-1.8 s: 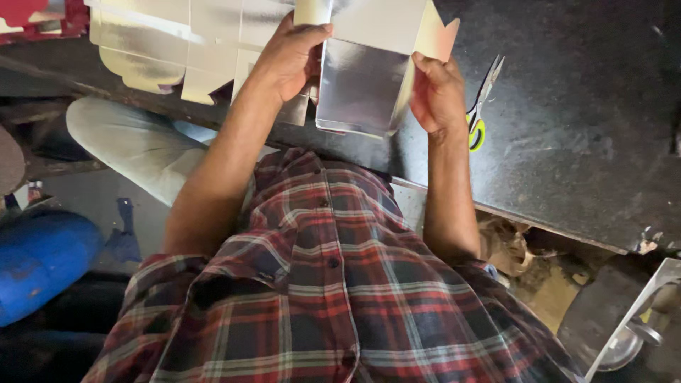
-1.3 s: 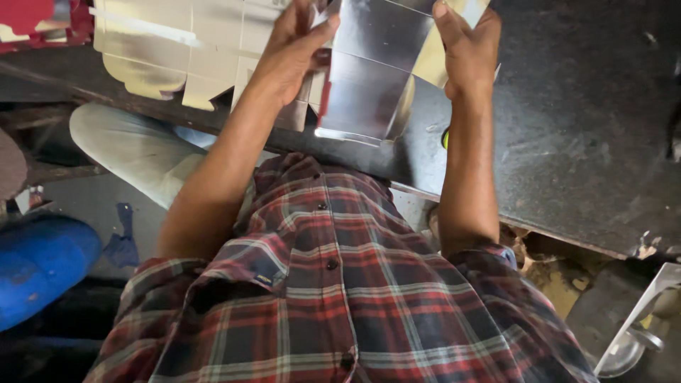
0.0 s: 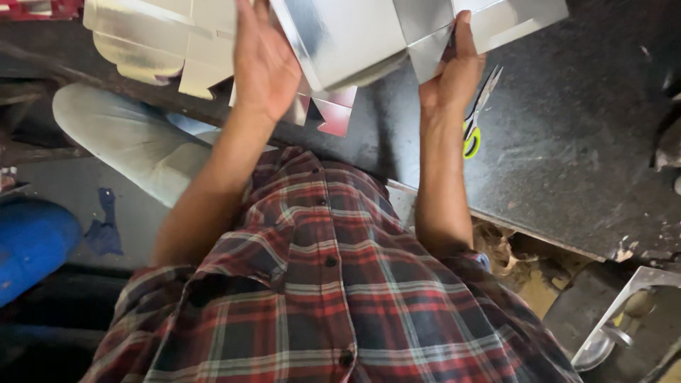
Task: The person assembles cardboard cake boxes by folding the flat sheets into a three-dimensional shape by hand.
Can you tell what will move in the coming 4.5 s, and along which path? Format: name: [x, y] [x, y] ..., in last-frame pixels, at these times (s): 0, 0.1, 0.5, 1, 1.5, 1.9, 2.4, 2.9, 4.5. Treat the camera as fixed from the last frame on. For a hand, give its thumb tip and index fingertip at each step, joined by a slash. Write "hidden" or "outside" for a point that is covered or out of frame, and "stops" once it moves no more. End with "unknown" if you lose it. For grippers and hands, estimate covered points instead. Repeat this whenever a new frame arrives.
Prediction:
red and silver cake box sheet: [378, 30] [376, 29] [339, 23] [345, 27] [337, 27] [339, 22] [348, 36] [364, 39] hidden
left hand: [250, 6]/outside [269, 16]/outside outside/[242, 7] [320, 14]/outside [333, 12]/outside [342, 53]/outside [325, 14]/outside [312, 22]/outside unknown
right hand: [464, 17]/[460, 6] [462, 20]/[459, 9] [473, 18]/outside [400, 35]/[410, 8] [361, 63]/[358, 12] [361, 60]/[349, 3] [371, 38]/outside [427, 10]/outside outside

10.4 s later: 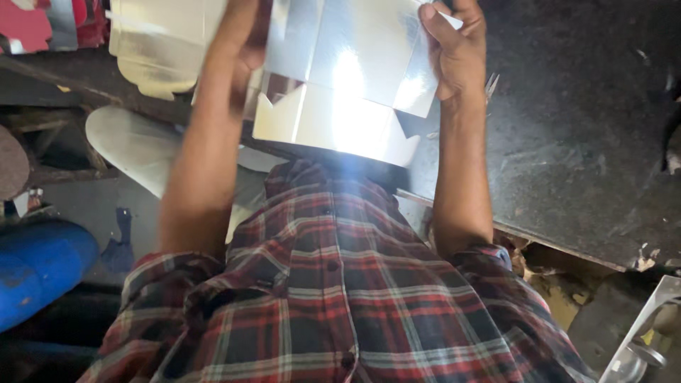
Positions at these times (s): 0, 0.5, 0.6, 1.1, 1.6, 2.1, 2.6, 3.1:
red and silver cake box sheet: [346, 64] [318, 70] [313, 68] [325, 49] [305, 49] [247, 72] [279, 68] [305, 63]
right hand: [423, 15]/outside [480, 38]/[431, 3] [516, 6]/outside [484, 10]/outside [382, 56]/[380, 30] [332, 99]/[308, 65] [465, 34]/[452, 12] [506, 44]/[488, 11]

